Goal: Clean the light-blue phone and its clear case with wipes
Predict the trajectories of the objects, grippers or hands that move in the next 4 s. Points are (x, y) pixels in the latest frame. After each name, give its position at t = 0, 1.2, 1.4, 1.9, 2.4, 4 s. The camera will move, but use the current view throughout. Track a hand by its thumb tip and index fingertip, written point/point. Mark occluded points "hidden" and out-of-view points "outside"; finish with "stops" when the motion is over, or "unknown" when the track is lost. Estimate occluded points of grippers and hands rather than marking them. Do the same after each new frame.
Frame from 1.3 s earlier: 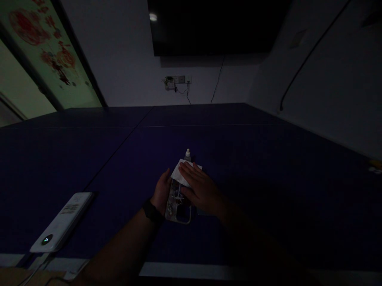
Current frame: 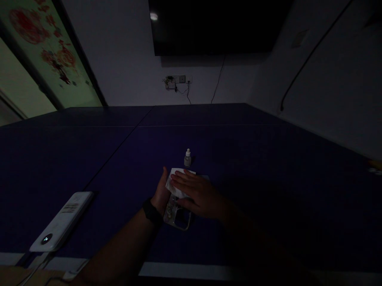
clear patterned phone case: (180, 203) (178, 198) (177, 199) (178, 193) (175, 188) (179, 193)
white wipe: (179, 183) (174, 189) (175, 182) (173, 195) (174, 187) (210, 163)
left hand: (167, 168)/(188, 171) (159, 168)/(185, 170) (158, 167)/(183, 167) (158, 166)/(182, 168) (155, 165)/(178, 165) (187, 181)/(186, 173)
right hand: (179, 199)/(172, 180) (176, 207)/(165, 190) (176, 204)/(168, 184) (175, 213)/(165, 195) (173, 210)/(165, 193) (216, 158)/(212, 159)

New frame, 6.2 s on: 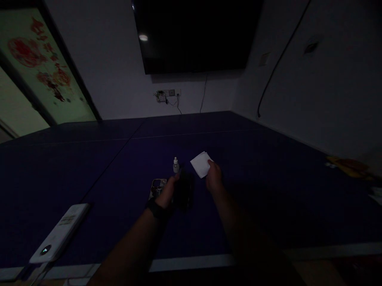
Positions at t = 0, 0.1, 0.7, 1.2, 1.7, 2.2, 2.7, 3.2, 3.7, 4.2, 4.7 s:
light-blue phone: (182, 189) (179, 189) (178, 194) (182, 200) stops
white wipe: (202, 164) (200, 163) (190, 165) (175, 183) (180, 180) (180, 178) (177, 179) (176, 183) (179, 182) (180, 176) (177, 177)
left hand: (178, 175)/(191, 182) (173, 177)/(187, 181) (172, 181)/(185, 184) (175, 183)/(179, 182) (176, 183)/(184, 187) (175, 183)/(187, 187) (172, 182)/(184, 183) unknown
right hand: (208, 159)/(203, 161) (206, 160)/(201, 162) (191, 166)/(184, 164) (179, 192)/(169, 184) (182, 188)/(172, 182) (184, 185)/(174, 179) (182, 187)/(173, 180) (181, 190)/(170, 185) (182, 188)/(173, 184) (184, 185)/(175, 179) (183, 186)/(174, 179)

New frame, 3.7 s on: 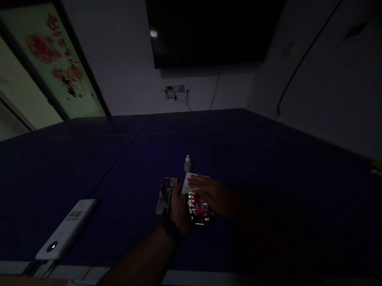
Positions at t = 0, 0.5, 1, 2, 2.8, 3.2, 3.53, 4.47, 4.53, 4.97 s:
light-blue phone: (198, 203) (197, 202) (197, 203) (193, 196) stops
white wipe: (192, 183) (193, 176) (190, 177) (197, 179) (197, 179) (195, 178) (194, 182) (194, 175) (192, 175) (190, 180)
left hand: (183, 182)/(200, 184) (182, 181)/(199, 181) (182, 180)/(198, 180) (177, 177)/(194, 177) (178, 178)/(195, 178) (177, 178)/(195, 176) (177, 178)/(193, 175) (178, 177)/(196, 176) stops
right hand: (197, 190)/(185, 185) (198, 187)/(187, 179) (197, 187)/(186, 179) (200, 186)/(189, 182) (200, 186)/(189, 181) (200, 185)/(189, 181) (199, 188)/(188, 185) (200, 182)/(190, 178) (198, 184)/(188, 178) (196, 187)/(186, 182)

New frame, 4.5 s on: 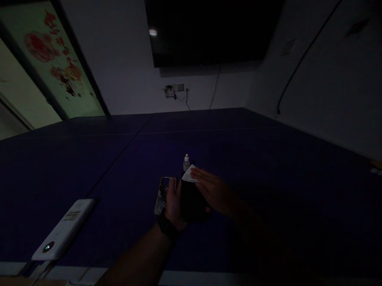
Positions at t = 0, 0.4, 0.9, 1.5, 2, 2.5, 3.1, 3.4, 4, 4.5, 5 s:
white wipe: (191, 175) (189, 180) (193, 181) (194, 173) (188, 181) (187, 189) (194, 186) (192, 188) (188, 189) (193, 187) (189, 181)
right hand: (197, 184)/(187, 177) (195, 187)/(185, 182) (197, 186)/(186, 183) (198, 182)/(189, 173) (194, 189)/(184, 186) (193, 198)/(182, 196) (197, 193)/(187, 193) (197, 195)/(186, 195) (197, 198)/(184, 195) (197, 195)/(186, 193) (192, 198)/(183, 185)

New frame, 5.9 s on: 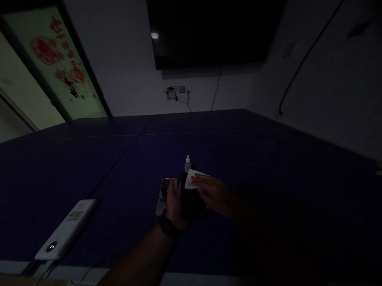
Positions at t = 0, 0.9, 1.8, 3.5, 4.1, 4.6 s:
white wipe: (195, 180) (192, 191) (194, 189) (192, 181) (189, 188) (191, 182)
right hand: (199, 192)/(189, 188) (199, 197)/(189, 197) (201, 196)/(191, 196) (195, 201)/(186, 185) (192, 208)/(182, 191) (195, 200)/(185, 187)

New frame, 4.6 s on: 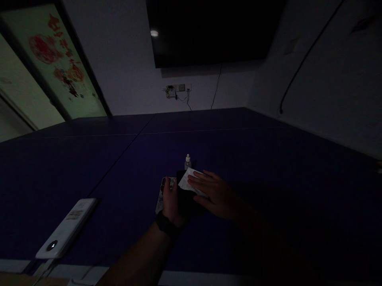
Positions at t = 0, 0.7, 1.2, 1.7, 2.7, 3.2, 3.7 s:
white wipe: (190, 181) (183, 198) (184, 195) (185, 192) (185, 187) (184, 199) (183, 198)
right hand: (194, 199)/(185, 186) (184, 229)/(173, 202) (183, 221)/(174, 199) (185, 215)/(177, 195) (186, 209)/(178, 189) (187, 220)/(176, 203) (186, 219)/(175, 199)

